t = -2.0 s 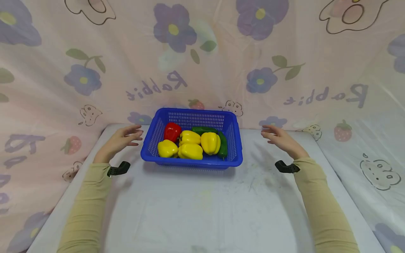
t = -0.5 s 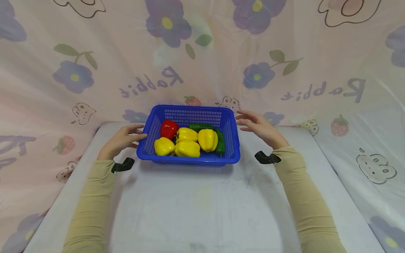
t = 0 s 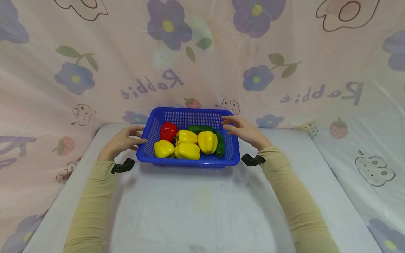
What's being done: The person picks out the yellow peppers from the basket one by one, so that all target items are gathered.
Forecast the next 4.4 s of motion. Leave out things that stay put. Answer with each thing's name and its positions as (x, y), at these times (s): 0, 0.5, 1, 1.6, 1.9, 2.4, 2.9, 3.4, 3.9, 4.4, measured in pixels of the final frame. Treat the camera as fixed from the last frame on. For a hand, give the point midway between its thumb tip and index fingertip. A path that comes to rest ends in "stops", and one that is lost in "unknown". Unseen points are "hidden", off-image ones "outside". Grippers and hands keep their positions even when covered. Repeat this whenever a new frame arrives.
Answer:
right hand: (224, 123) (215, 123) (213, 125) (211, 128) (209, 130) (208, 133) (210, 136) (209, 139) (209, 141) (211, 138)

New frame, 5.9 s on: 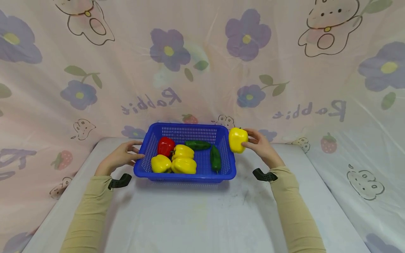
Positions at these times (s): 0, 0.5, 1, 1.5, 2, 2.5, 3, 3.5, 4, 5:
yellow bell pepper: (238, 140) (241, 143) (239, 149) (238, 154) (239, 153) stops
right hand: (244, 137) (247, 140) (246, 145) (245, 149) (247, 149) (249, 149) (250, 148) (249, 135) (238, 130) (203, 143)

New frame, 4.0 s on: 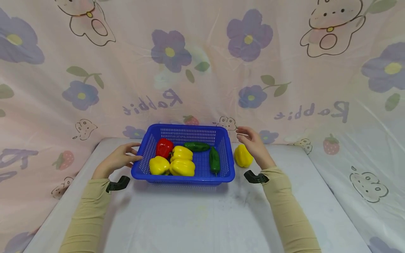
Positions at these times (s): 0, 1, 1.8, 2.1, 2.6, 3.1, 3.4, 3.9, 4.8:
right hand: (239, 131) (204, 144) (194, 155) (193, 157) (190, 160) (187, 162) (187, 163) stops

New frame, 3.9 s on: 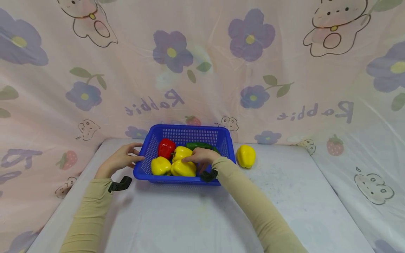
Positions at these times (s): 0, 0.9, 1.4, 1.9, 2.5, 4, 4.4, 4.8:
yellow bell pepper: (184, 169) (184, 169) (191, 170) (195, 168) (195, 168) (201, 164) (205, 160) (212, 156)
right hand: (187, 162) (185, 164) (189, 167) (195, 166) (196, 165) (201, 159) (206, 155) (214, 150)

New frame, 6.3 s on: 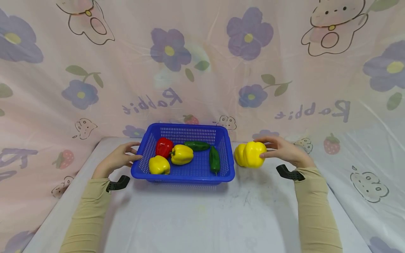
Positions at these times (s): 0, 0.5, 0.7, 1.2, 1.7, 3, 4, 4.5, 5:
yellow bell pepper: (254, 155) (262, 161) (264, 164) (264, 166) (265, 165) (262, 158) stops
right hand: (259, 149) (267, 156) (268, 158) (270, 161) (271, 159) (270, 151) (263, 134) (239, 130) (211, 135)

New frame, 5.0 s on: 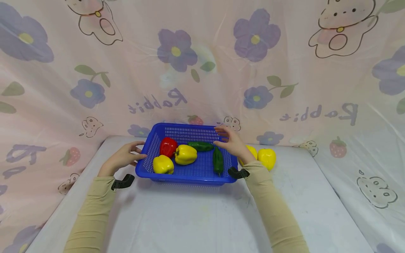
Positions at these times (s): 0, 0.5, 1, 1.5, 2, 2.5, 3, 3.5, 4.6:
yellow bell pepper: (186, 155) (186, 155) (186, 155) (186, 155) (185, 155) (185, 156) (186, 159) (189, 159) (203, 153)
right hand: (216, 136) (198, 145) (191, 147) (187, 149) (185, 151) (184, 153) (184, 156) (188, 155) (206, 149)

